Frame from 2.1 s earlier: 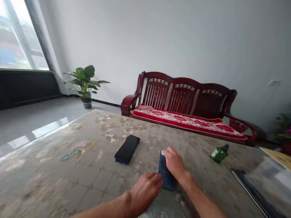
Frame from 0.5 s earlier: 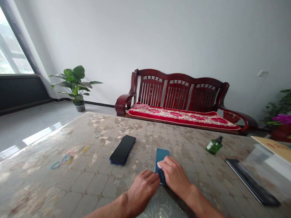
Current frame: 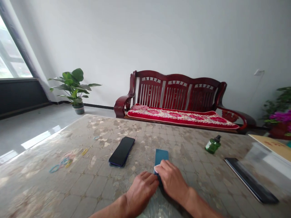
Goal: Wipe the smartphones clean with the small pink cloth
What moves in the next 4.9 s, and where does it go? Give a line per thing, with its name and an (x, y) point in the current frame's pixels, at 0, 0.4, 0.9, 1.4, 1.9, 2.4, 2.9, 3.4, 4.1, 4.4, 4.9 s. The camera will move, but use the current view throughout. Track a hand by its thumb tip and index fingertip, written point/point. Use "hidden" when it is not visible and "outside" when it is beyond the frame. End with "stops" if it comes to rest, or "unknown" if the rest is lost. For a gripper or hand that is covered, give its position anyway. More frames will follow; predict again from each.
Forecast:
small pink cloth: (156, 168) (160, 163) (161, 167) (162, 168) (166, 162) (165, 159) (164, 154) (161, 154) (155, 162) (155, 155) (156, 160)
left hand: (158, 186)/(158, 187) (157, 186)/(159, 187) (145, 167)/(158, 160) (157, 161)/(168, 157) (151, 164)/(157, 153) (156, 187)/(154, 169) (156, 182)/(159, 180) (157, 183)/(158, 183) (162, 191)/(160, 190) (158, 185)/(158, 185) (158, 184)/(158, 185)
right hand: (161, 170)/(158, 175) (164, 163)/(161, 167) (165, 169)/(161, 171) (166, 170)/(160, 170) (170, 164)/(165, 165) (168, 160)/(162, 160) (167, 155)/(163, 157) (164, 154)/(161, 157) (159, 161)/(154, 166) (159, 156)/(155, 160) (160, 159)/(155, 162)

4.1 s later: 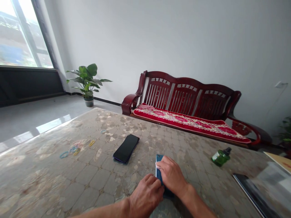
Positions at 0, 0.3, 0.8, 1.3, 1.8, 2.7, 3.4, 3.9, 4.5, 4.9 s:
teal-backed smartphone: (161, 174) (162, 172) (162, 174) (164, 172) (162, 170) (156, 162) (154, 162) (156, 162) (157, 161) (162, 159)
small pink cloth: (157, 164) (158, 157) (159, 162) (163, 154) (165, 153) (164, 151) (161, 153) (166, 151) (172, 149) (173, 150)
left hand: (162, 196)/(161, 195) (159, 189)/(159, 189) (159, 188)/(159, 189) (169, 203)/(162, 182) (166, 194)/(165, 172) (146, 167)/(149, 166) (146, 166)/(149, 165) (146, 165)/(148, 164) (146, 162)/(148, 161) (157, 160)/(155, 161)
right hand: (162, 164)/(157, 168) (162, 159)/(158, 163) (164, 162)/(158, 164) (165, 154)/(161, 153) (167, 154)/(163, 153) (168, 154)/(162, 151) (165, 158)/(159, 154) (170, 156)/(163, 151) (176, 152)/(170, 149) (175, 153)/(172, 148)

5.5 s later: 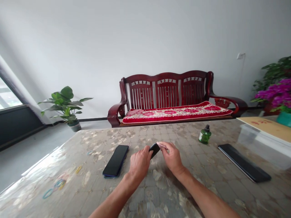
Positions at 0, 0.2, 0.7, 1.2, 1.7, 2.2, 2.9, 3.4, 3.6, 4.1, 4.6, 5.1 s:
teal-backed smartphone: (154, 151) (152, 150) (148, 153) (148, 153) (150, 156) (145, 157) (144, 160) (149, 170) (152, 173) (155, 173) stops
small pink cloth: (159, 144) (155, 141) (151, 145) (159, 147) (157, 146) (154, 153) (158, 150) (156, 152) (157, 150) (149, 146) (151, 143) (152, 163)
left hand: (150, 152)/(149, 154) (149, 152)/(150, 152) (146, 153)/(148, 152) (145, 151)/(145, 149) (148, 148)/(150, 145) (141, 149)/(141, 149) (132, 152)/(132, 151) (143, 176)/(137, 159) (142, 192)/(144, 164) (146, 192)/(153, 173) (153, 196)/(155, 177) (154, 196)/(156, 184)
right hand: (161, 145)/(158, 144) (161, 145)/(154, 141) (158, 150)/(150, 144) (159, 145)/(156, 142) (158, 147)/(154, 143) (156, 154)/(151, 154) (160, 151)/(157, 147) (158, 152)/(155, 148) (158, 150)/(155, 146) (150, 146)/(146, 145) (152, 142)/(150, 139) (157, 166)/(150, 168)

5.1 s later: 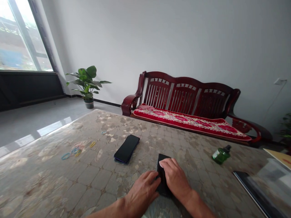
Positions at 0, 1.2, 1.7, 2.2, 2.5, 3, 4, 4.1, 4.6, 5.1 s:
small pink cloth: (162, 163) (162, 166) (165, 165) (166, 162) (166, 159) (164, 167) (160, 167) (161, 170) (163, 169) (166, 163)
right hand: (167, 168)/(159, 167) (164, 169)/(159, 170) (168, 167)/(163, 168) (170, 164)/(165, 166) (169, 161)/(164, 162) (167, 169)/(161, 170) (163, 169)/(159, 173) (164, 174)/(159, 176) (167, 171)/(162, 173) (169, 164)/(165, 166)

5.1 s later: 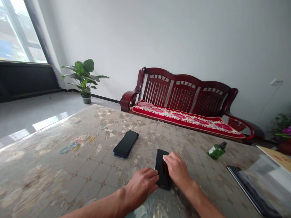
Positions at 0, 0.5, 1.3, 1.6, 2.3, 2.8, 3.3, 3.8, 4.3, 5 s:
teal-backed smartphone: (162, 170) (162, 169) (163, 166) (164, 159) (166, 160) (161, 153) (164, 162) (165, 162) (165, 157) (165, 157)
small pink cloth: (165, 157) (165, 158) (162, 162) (174, 149) (177, 148) (177, 149) (174, 151) (166, 154) (166, 156) (167, 150)
left hand: (159, 185)/(159, 183) (160, 186)/(156, 189) (159, 181)/(158, 183) (159, 173)/(158, 175) (157, 157)/(168, 150) (155, 169)/(154, 152) (159, 175)/(161, 165) (159, 175)/(164, 171) (162, 172)/(161, 170) (162, 172)/(163, 165)
right hand: (167, 158)/(163, 160) (167, 159)/(163, 162) (165, 162)/(160, 164) (175, 149)/(173, 146) (179, 148)/(178, 146) (178, 148)/(176, 146) (175, 150)/(173, 149) (168, 155)/(163, 155) (168, 156)/(163, 157) (169, 151)/(165, 151)

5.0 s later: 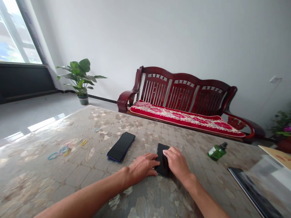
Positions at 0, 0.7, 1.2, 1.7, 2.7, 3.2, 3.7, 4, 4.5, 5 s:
small pink cloth: (165, 152) (163, 146) (160, 143) (159, 143) (161, 151) (162, 151) (165, 150) (165, 153) (161, 155) (161, 157)
left hand: (159, 176)/(160, 169) (160, 173)/(161, 158) (160, 174)/(160, 159) (160, 174)/(158, 161) (159, 171)/(159, 161) (158, 171)/(158, 161) (158, 170)/(159, 160) (157, 169)/(159, 160) (157, 169)/(159, 161) (157, 171)/(160, 159)
right hand: (167, 153)/(163, 153) (165, 146)/(161, 147) (162, 143)/(158, 144) (161, 144)/(158, 145) (163, 152)/(159, 153) (165, 152)/(161, 153) (168, 151)/(165, 152) (168, 154)/(165, 155) (165, 157)/(160, 159) (164, 159)/(159, 160)

